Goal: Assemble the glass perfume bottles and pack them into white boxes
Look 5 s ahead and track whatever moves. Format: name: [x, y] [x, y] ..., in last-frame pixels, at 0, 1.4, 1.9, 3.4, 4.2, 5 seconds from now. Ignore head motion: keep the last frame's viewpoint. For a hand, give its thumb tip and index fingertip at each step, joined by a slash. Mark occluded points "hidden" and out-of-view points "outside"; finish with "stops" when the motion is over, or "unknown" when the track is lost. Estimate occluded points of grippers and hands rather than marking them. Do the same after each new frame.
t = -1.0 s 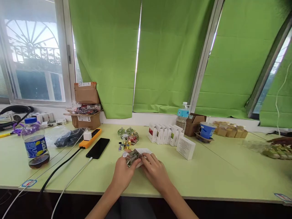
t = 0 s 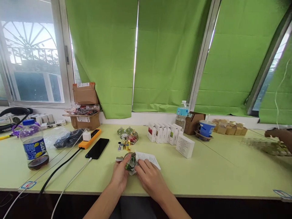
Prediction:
green glass perfume bottle: [130, 162] [131, 163] [131, 163] hidden hidden [142, 165]
white perfume box with printed text: [147, 161] [145, 164] [144, 164] [146, 167] [145, 168] [149, 169]
left hand: [132, 155]/[130, 153] [136, 157]/[130, 159] [136, 157]/[131, 157] [138, 174]/[140, 163] [142, 170]/[140, 151] [151, 169]/[148, 157]
right hand: [140, 171]/[138, 172] [142, 174]/[144, 156] [142, 174]/[144, 155] [142, 178]/[143, 158] [146, 174]/[146, 155] unknown

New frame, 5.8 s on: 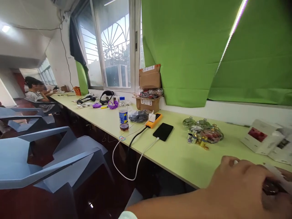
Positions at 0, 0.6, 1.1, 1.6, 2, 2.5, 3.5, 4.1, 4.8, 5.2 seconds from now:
white perfume box with printed text: [290, 203] [287, 202] [290, 205] outside [285, 204] [278, 200] [284, 202] [291, 206] outside outside

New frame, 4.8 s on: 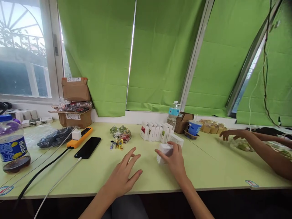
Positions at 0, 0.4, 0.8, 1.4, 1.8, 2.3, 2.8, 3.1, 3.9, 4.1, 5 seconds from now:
white perfume box with printed text: [165, 154] [169, 151] [172, 149] [173, 148] [173, 147] [173, 144] stops
right hand: [159, 150]/[168, 142] [170, 148]/[171, 142] [173, 147]/[175, 142] [171, 148]/[189, 139] [171, 149]/[180, 146] [169, 147]/[180, 145] [173, 147]/[187, 142] [163, 149]/[161, 143] [143, 136]/[141, 133] [146, 137]/[143, 134] [142, 139]/[140, 137]

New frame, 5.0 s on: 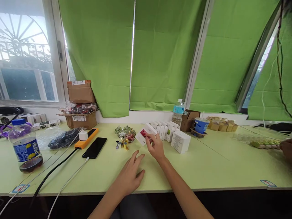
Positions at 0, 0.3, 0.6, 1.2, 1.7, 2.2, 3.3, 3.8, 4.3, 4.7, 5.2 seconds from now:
red glass perfume bottle: [130, 137] [130, 137] [130, 137] [130, 137] [130, 137] [130, 137] [130, 137] [130, 137] [135, 140] [136, 142] [135, 147]
left hand: [143, 172]/[145, 156] [143, 172]/[146, 157] [143, 172]/[145, 157] [144, 172]/[144, 152] [144, 172]/[144, 153] [143, 172]/[145, 154] [141, 169]/[145, 162] [141, 169]/[145, 159] [139, 168]/[144, 158] [135, 164]/[139, 156] [134, 161]/[133, 146]
right hand: [147, 139]/[145, 137] [148, 139]/[145, 138] [148, 138]/[145, 137] [147, 139]/[143, 140] [149, 137]/[149, 131] [152, 136]/[154, 129] [136, 142]/[134, 138] [131, 139]/[131, 134] [136, 140]/[136, 137] [135, 144]/[139, 141] [137, 148]/[136, 146]

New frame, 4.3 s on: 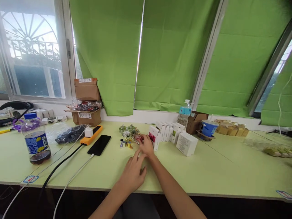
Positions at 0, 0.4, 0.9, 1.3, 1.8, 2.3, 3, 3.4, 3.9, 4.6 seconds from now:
red glass perfume bottle: [140, 139] [140, 142] [139, 146] [132, 152] [129, 153] [132, 156] [130, 153] stops
left hand: [144, 168]/[148, 158] [140, 164]/[144, 156] [139, 161]/[138, 145] [131, 156]/[127, 142] [131, 160]/[130, 154] [135, 163]/[133, 159] [132, 160]/[131, 156] [132, 160]/[130, 156] [133, 160]/[131, 155] [132, 160]/[133, 152]
right hand: [140, 140]/[140, 137] [139, 143]/[143, 141] [141, 148]/[140, 146] [136, 158]/[130, 153] [131, 148]/[134, 146] [132, 148]/[133, 149] [132, 143]/[131, 142] [133, 141]/[131, 140] [131, 143]/[130, 140] [131, 147]/[130, 145]

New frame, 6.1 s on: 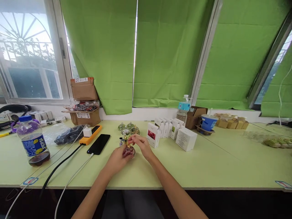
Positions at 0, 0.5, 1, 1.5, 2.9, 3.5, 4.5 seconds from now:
gold perfume cap: [128, 139] [128, 139] [129, 140] [129, 140] [128, 144] stops
right hand: [133, 138]/[129, 143] [137, 132]/[130, 135] [130, 146]/[127, 138] [130, 144]/[131, 142] [128, 141]/[128, 140] [130, 141]/[127, 145] [156, 134]/[158, 127]

